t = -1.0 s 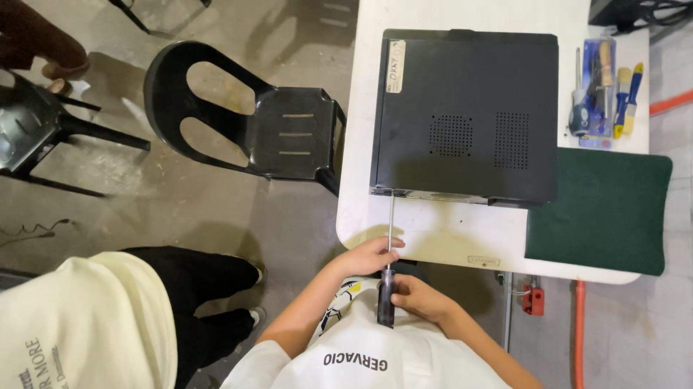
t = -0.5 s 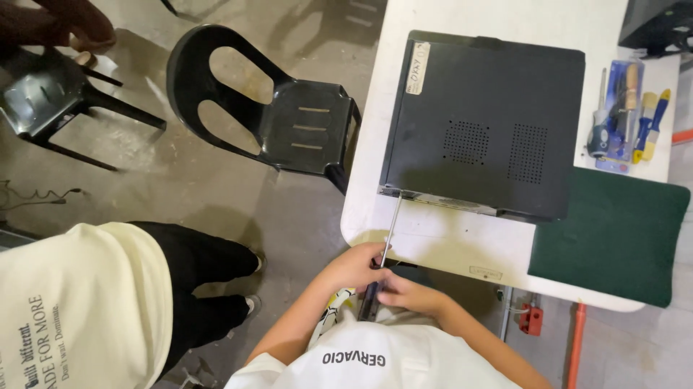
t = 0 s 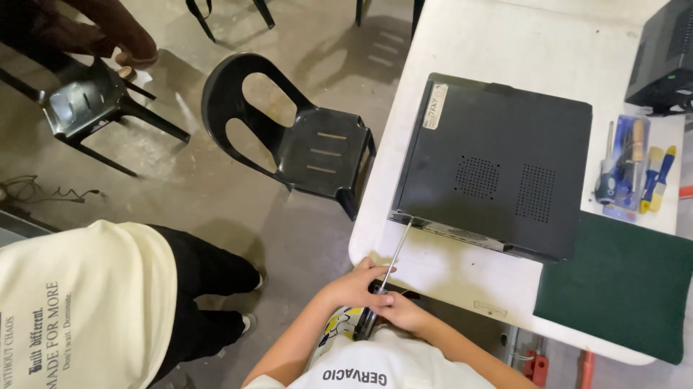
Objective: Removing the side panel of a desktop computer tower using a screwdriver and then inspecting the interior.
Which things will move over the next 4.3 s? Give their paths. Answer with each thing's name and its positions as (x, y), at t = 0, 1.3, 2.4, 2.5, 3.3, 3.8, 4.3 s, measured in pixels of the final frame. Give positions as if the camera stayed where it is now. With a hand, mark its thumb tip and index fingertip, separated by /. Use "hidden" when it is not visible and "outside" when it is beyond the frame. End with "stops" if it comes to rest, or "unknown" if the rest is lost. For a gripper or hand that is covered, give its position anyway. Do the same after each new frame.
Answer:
long black-handled screwdriver: (382, 285) (380, 286) (385, 288) (385, 291) (387, 292) (495, 307) (624, 362)
left hand: (391, 301)/(395, 269) (375, 285)/(385, 278) (399, 272)/(403, 264) (406, 263)/(403, 252) (425, 220)/(424, 221) (559, 183)/(571, 182) (627, 258)/(624, 257)
right hand: (369, 306)/(372, 314) (374, 311)/(362, 291) (363, 309)/(371, 312) (364, 313)/(372, 318) (365, 321)/(379, 322) (454, 306)/(463, 305) (584, 337)/(586, 349)

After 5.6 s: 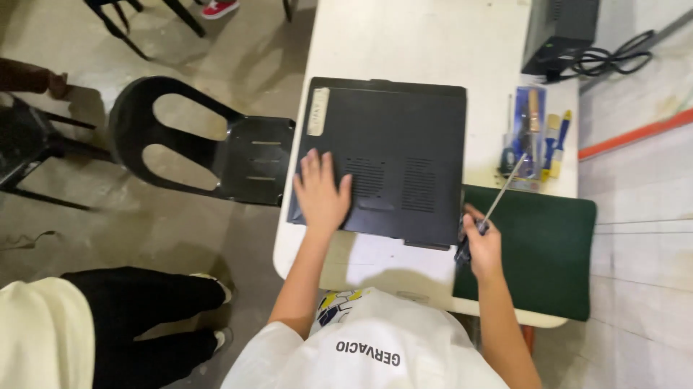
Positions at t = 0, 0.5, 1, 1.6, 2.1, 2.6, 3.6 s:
long black-handled screwdriver: (486, 218) (472, 214) (483, 223) (492, 271) (550, 351) outside (464, 300)
black vented computer side panel: (381, 162) (381, 166) (383, 176) (403, 178) (543, 214) (645, 319) (528, 268)
left hand: (349, 178)/(327, 155) (342, 227)/(322, 185) (328, 237)/(341, 226) (321, 236)/(298, 191) (388, 261)/(370, 204) (385, 184)/(395, 156) (307, 170)/(295, 152)
right hand: (464, 217)/(467, 209) (452, 221)/(463, 212) (457, 233)/(466, 227) (463, 264)/(471, 252) (580, 344)/(609, 316) outside (465, 309)/(479, 291)

